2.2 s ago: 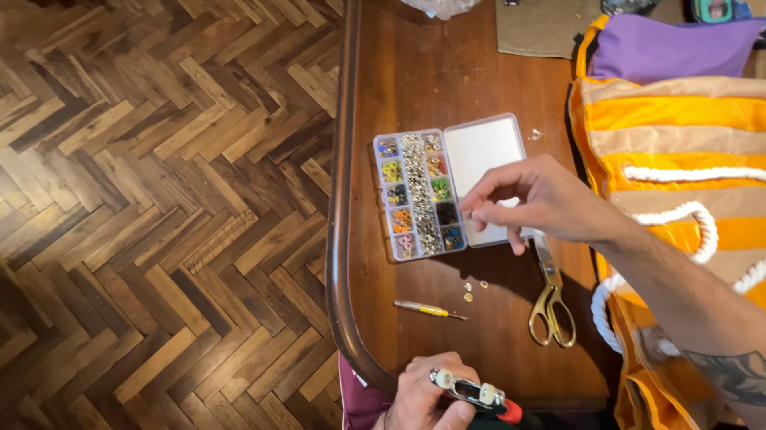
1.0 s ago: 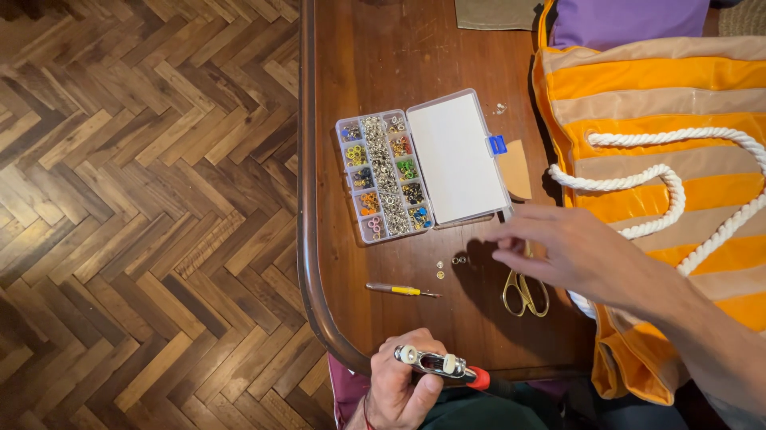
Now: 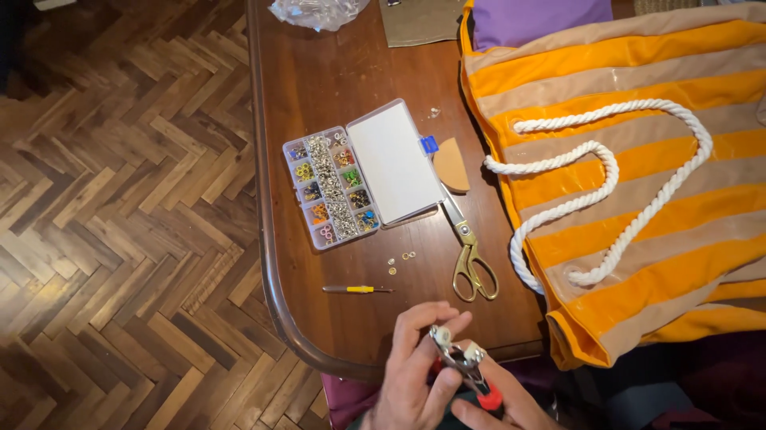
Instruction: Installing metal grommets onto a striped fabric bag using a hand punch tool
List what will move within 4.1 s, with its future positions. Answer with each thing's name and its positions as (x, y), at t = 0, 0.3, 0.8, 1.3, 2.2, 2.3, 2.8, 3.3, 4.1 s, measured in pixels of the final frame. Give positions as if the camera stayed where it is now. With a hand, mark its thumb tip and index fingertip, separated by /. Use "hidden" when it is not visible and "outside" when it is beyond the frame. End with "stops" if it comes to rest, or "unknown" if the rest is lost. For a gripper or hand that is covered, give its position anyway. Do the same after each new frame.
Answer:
red-handled grommet punch pliers: (469, 371) (507, 368) (507, 354) (527, 395) (510, 407) (500, 401) (484, 386) (489, 369) (468, 380)
left hand: (452, 375)/(465, 315) (394, 278)/(388, 262) (377, 272)/(385, 273) (385, 276)/(389, 274) (466, 418)/(496, 378) (495, 423)/(501, 372) (398, 295)/(399, 282) (354, 264)/(359, 270) (313, 371)/(327, 351)
right hand: (454, 401)/(436, 345) (508, 415)/(461, 358) (511, 396)/(461, 345) (495, 397)/(454, 359) outside (495, 426)/(465, 424) (477, 378)/(451, 390) (469, 376)/(455, 384) (447, 368)/(430, 380)

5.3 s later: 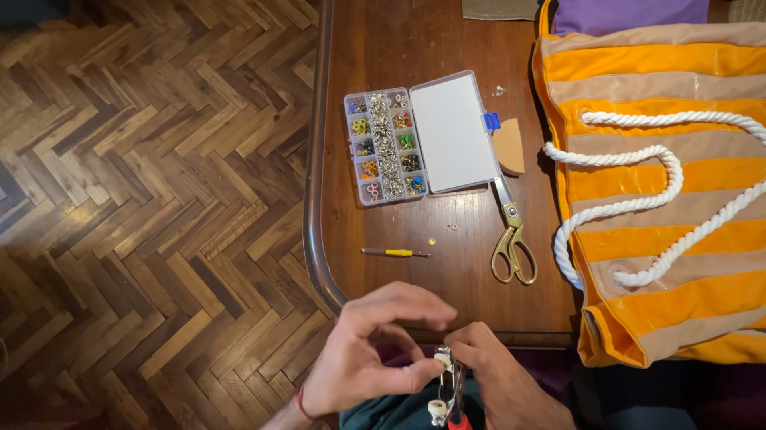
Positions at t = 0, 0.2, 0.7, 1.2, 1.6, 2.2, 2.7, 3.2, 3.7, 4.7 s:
red-handled grommet punch pliers: (451, 395) (453, 393) (475, 376) (526, 366) (523, 367) (507, 373) (508, 375) (504, 394) (508, 400) (485, 391)
small silver grommet: (442, 356) (446, 350) (461, 328) (519, 323) (512, 321) (498, 327) (500, 340) hidden hidden hidden
left hand: (444, 364)/(451, 318) (449, 355)/(461, 329) (466, 337)/(467, 296) (424, 244)/(424, 241) (407, 234)/(410, 248) (449, 253)/(448, 251) (505, 358)/(499, 340) (480, 393)/(499, 383) (448, 411)/(477, 401) (452, 398)/(459, 395)
right hand: (445, 407)/(439, 353) (447, 414)/(431, 340) (447, 351)/(458, 361) (490, 364)/(478, 368) (499, 354)/(472, 368) (469, 351)/(473, 367) (495, 401)/(472, 360) (486, 403)/(486, 341) outside/(498, 344) (480, 416)/(482, 339)

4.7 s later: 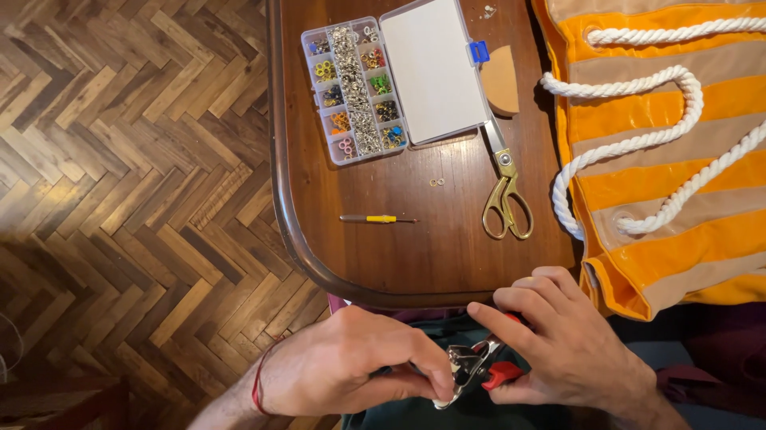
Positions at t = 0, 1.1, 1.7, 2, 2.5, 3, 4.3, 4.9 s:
red-handled grommet punch pliers: (479, 361) (482, 367) (497, 375) (498, 375) (507, 378) (517, 387) (517, 389) (508, 381)
left hand: (437, 391)/(445, 386) (443, 404)/(437, 403) (452, 422)/(467, 418) outside/(473, 426) outside outside outside outside
right hand: (475, 383)/(474, 310) (472, 380)/(472, 310) (467, 391)/(495, 318) (471, 394)/(496, 318) (474, 407)/(499, 326) (481, 429)/(514, 333) (479, 394)/(528, 332) (479, 371)/(526, 324)

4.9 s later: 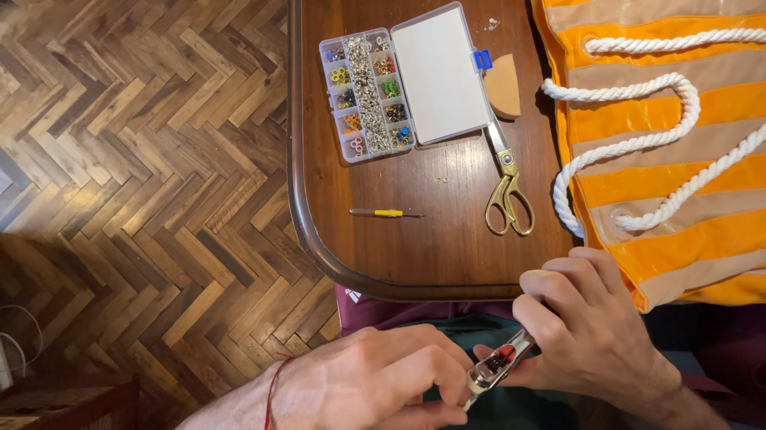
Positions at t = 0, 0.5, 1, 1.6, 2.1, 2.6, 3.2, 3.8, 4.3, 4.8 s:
red-handled grommet punch pliers: (503, 361) (474, 309) (434, 283) (427, 285) (405, 294) (402, 296) (407, 281) (410, 288) (434, 273) (436, 272)
yellow seam ripper: (385, 213) (385, 213) (385, 213) (407, 242) (389, 291) (388, 297) (400, 277) (442, 218) (428, 211) (428, 211)
small gold grommet: hidden (432, 332) (386, 291) hidden hidden hidden (380, 286) (375, 279) (390, 275) (401, 285)
left hand: (463, 414)/(453, 398) (449, 346)/(425, 339) (399, 305)/(355, 285) (390, 301)/(350, 274) (396, 312)/(358, 279) (394, 314)/(358, 284) (394, 304)/(375, 283) (380, 295)/(362, 282) (397, 293)/(365, 283) (410, 302)/(381, 291)
right hand: (477, 353)/(521, 306) (445, 337)/(497, 271) (476, 218)/(457, 202) (423, 258)/(409, 238) (408, 299)/(404, 280) (405, 301)/(401, 287) (415, 284)/(408, 264) (433, 226)/(437, 214) (430, 321)/(462, 293) (406, 287)/(409, 280)

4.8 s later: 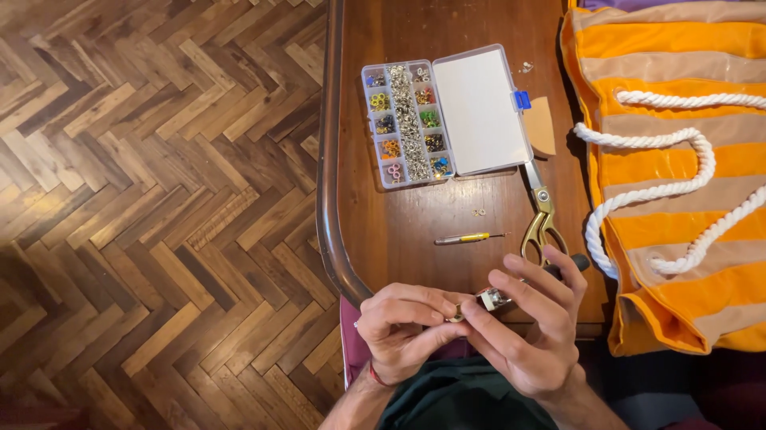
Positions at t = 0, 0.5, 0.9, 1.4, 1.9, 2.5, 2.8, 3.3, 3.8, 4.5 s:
red-handled grommet punch pliers: (496, 300) (503, 312) (489, 314) (487, 311) (480, 313) (476, 317) (478, 311) (485, 310) (484, 314) (474, 315)
small gold grommet: (457, 313) (464, 326) (452, 329) (452, 324) (444, 323) (439, 326) (441, 323) (447, 323) (449, 329) (443, 328)
left hand: (468, 332)/(438, 319) (465, 340)/(454, 326) (454, 342)/(449, 321) (451, 340)/(447, 323) (443, 339)/(441, 319) (439, 340)/(436, 322) (442, 338)/(441, 321) (450, 339)/(444, 324) (449, 349)/(447, 329) (441, 343)/(437, 330)
right hand: (458, 315)/(466, 307) (467, 319)/(471, 319) (456, 315)/(461, 324) (460, 316)/(460, 323) (453, 314)/(455, 322) (455, 312)/(443, 329) (454, 306)/(446, 324) (457, 308)/(454, 323) (452, 318)/(474, 311) (449, 321)/(448, 332)

